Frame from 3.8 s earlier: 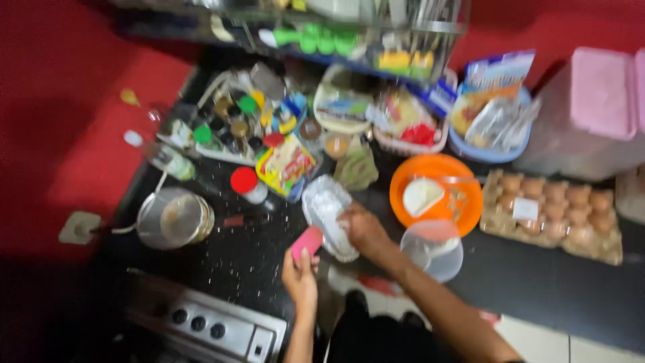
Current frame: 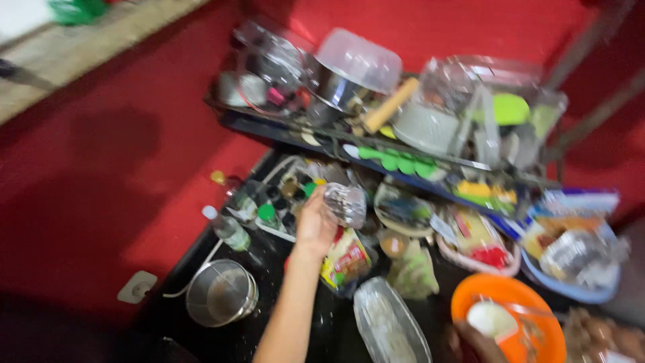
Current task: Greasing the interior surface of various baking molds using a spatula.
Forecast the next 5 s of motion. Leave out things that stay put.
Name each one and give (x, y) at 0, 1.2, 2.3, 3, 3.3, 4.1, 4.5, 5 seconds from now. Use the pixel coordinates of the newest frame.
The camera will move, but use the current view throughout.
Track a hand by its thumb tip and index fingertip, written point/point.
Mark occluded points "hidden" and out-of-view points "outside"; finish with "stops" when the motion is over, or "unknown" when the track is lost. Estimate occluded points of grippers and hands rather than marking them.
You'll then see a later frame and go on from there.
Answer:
small foil cup: (345, 205) hidden outside outside stops

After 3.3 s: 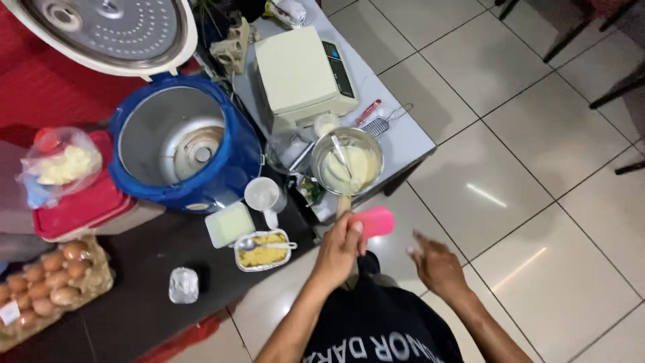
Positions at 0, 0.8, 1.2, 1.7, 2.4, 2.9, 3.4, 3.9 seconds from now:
pink silicone spatula: (373, 223) (397, 203) (378, 230) (347, 238) (368, 280) outside outside outside
steel saucepan with wooden handle: (347, 161) (347, 161) (347, 161) (357, 164) (369, 187) (243, 288) (120, 351) (140, 332)
metal spoon: (341, 157) (341, 157) (341, 157) (361, 172) (381, 160) (267, 283) (141, 319) (160, 306)
left hand: (359, 214)/(362, 225) (372, 201)/(387, 195) (366, 217)/(374, 210) (350, 232)/(361, 234) (380, 280)/(378, 282) outside outside outside
right hand: (410, 250)/(416, 231) (403, 201)/(402, 200) (388, 232)/(381, 226) (348, 159)/(348, 155) (410, 159)/(412, 154) (310, 266)/(306, 253) (184, 296)/(174, 289) (191, 285)/(185, 276)

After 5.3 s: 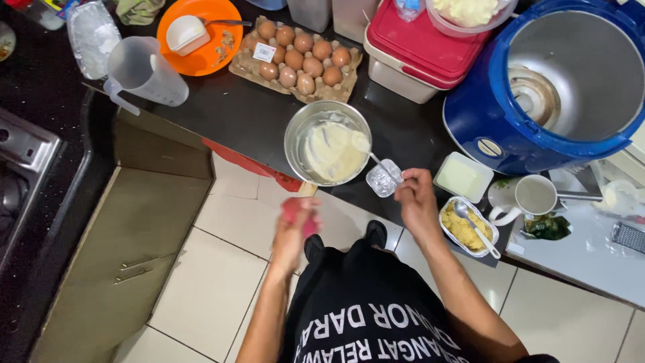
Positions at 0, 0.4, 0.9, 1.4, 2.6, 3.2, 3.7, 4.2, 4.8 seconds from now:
pink silicone spatula: (298, 215) (357, 211) (361, 210) (348, 228) (403, 194) (402, 191) (381, 196) (380, 190) (393, 181)
metal spoon: (377, 160) (345, 180) (352, 180) (326, 183) (367, 193) (370, 195) (366, 199) (364, 195) (361, 195)
left hand: (305, 201)/(314, 203) (355, 190)/(377, 190) (347, 210)/(365, 197) (338, 198)/(348, 200) (358, 215)/(366, 217) (360, 214)/(369, 219) (362, 212)/(368, 218) (358, 211)/(364, 216) (351, 211)/(358, 219)
right hand: (403, 189)/(405, 177) (374, 218)/(367, 214) (362, 220)/(358, 214) (351, 236)/(348, 228) (424, 194)/(411, 187) (407, 199)/(411, 190) (389, 210)/(389, 197) (388, 200)/(387, 188) (394, 186)/(397, 179)

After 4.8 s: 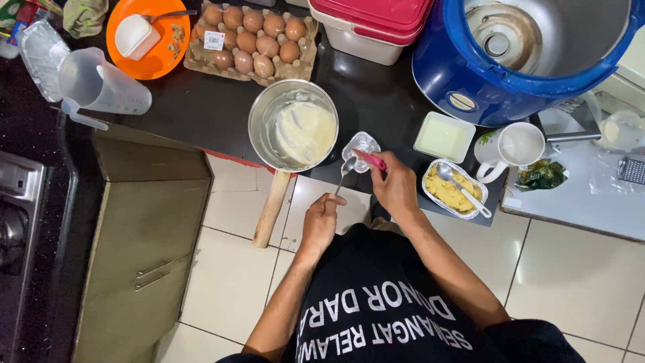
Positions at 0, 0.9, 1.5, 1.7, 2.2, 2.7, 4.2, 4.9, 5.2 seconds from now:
pink silicone spatula: (370, 159) (358, 173) (368, 166) (375, 160) (375, 174) (372, 171) (371, 167) (480, 169) (484, 177)
metal spoon: (342, 178) (342, 174) (344, 174) (340, 176) (347, 170) (340, 177) (345, 183) (403, 170) (407, 159)
left hand: (333, 197)/(342, 203) (341, 190)/(342, 184) (333, 199)/(335, 185) (333, 203)/(335, 194) (349, 192)/(349, 185) (335, 200)/(339, 197) (335, 208)/(340, 206) (388, 188)/(391, 188) (406, 175)/(410, 175)
right hand: (372, 164)/(375, 156) (369, 187)/(365, 174) (373, 171)/(373, 159) (376, 166)/(380, 155) (376, 180)/(380, 171) (372, 176)/(376, 166) (374, 172)/(375, 161) (477, 179)/(490, 169) (483, 187)/(495, 179)

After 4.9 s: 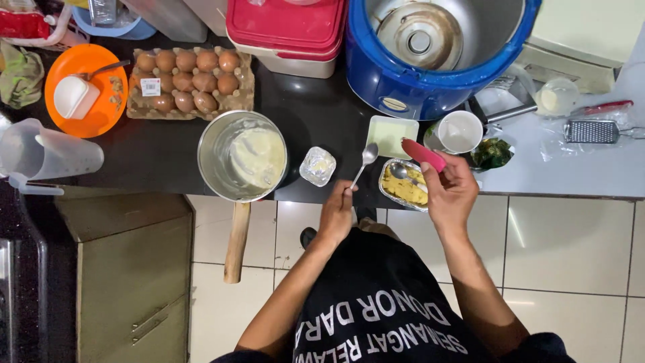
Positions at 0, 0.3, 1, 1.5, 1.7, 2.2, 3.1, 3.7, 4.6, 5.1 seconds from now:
pink silicone spatula: (424, 155) (431, 163) (382, 157) (337, 162) (346, 157) (342, 158) (325, 160) (300, 163) (258, 130) (227, 133)
steel saucepan with wooden handle: (242, 156) (242, 156) (242, 156) (242, 156) (242, 156) (242, 156) (242, 156) (242, 156) (242, 164) (261, 157)
metal spoon: (361, 168) (364, 156) (229, 177) (124, 165) (66, 150) (51, 138) (69, 149) hidden hidden hidden
left hand: (349, 189)/(353, 188) (366, 173)/(370, 172) (233, 198)/(239, 198) (138, 186)/(142, 177) (85, 170)/(92, 171) (61, 157)/(55, 159) (72, 160)/(67, 160) (104, 188)/(109, 187) (265, 234)/(251, 227) (253, 239)/(250, 211)
right hand: (424, 165)/(434, 153) (432, 172)/(442, 162) (387, 166)/(392, 153) (339, 171)/(347, 161) (349, 164)/(356, 157) (346, 167)/(354, 156) (329, 168)/(334, 161) (303, 171)/(310, 158) (266, 137)/(270, 132) (244, 131)/(238, 125)

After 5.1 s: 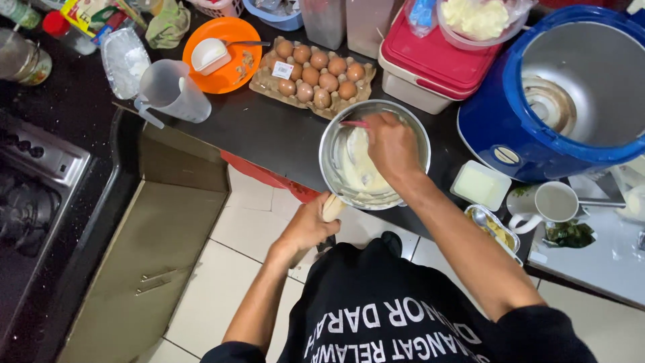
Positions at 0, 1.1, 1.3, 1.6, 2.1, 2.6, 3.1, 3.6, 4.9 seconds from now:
pink silicone spatula: (356, 124) (403, 107) (370, 120) (384, 128) (383, 130) (402, 104) (397, 97) (394, 98) (387, 90)
steel saucepan with wooden handle: (374, 154) (397, 144) (401, 146) (395, 142) (396, 134) (395, 134) (390, 134) (388, 134) (392, 126)
left hand: (338, 223)/(339, 199) (346, 213)/(339, 196) (343, 212)/(336, 192) (341, 211)/(333, 187) (342, 206)/(333, 180) (342, 203)/(334, 179) (342, 203)/(333, 184) (343, 205)/(333, 183) (349, 201)/(339, 179)
right hand: (371, 127)/(369, 121) (406, 115)/(411, 102) (382, 124)/(380, 121) (399, 136)/(389, 124) (403, 139)/(393, 126) (416, 114)/(409, 100) (411, 115)/(405, 101) (403, 112)/(399, 98) (392, 99)/(388, 86)

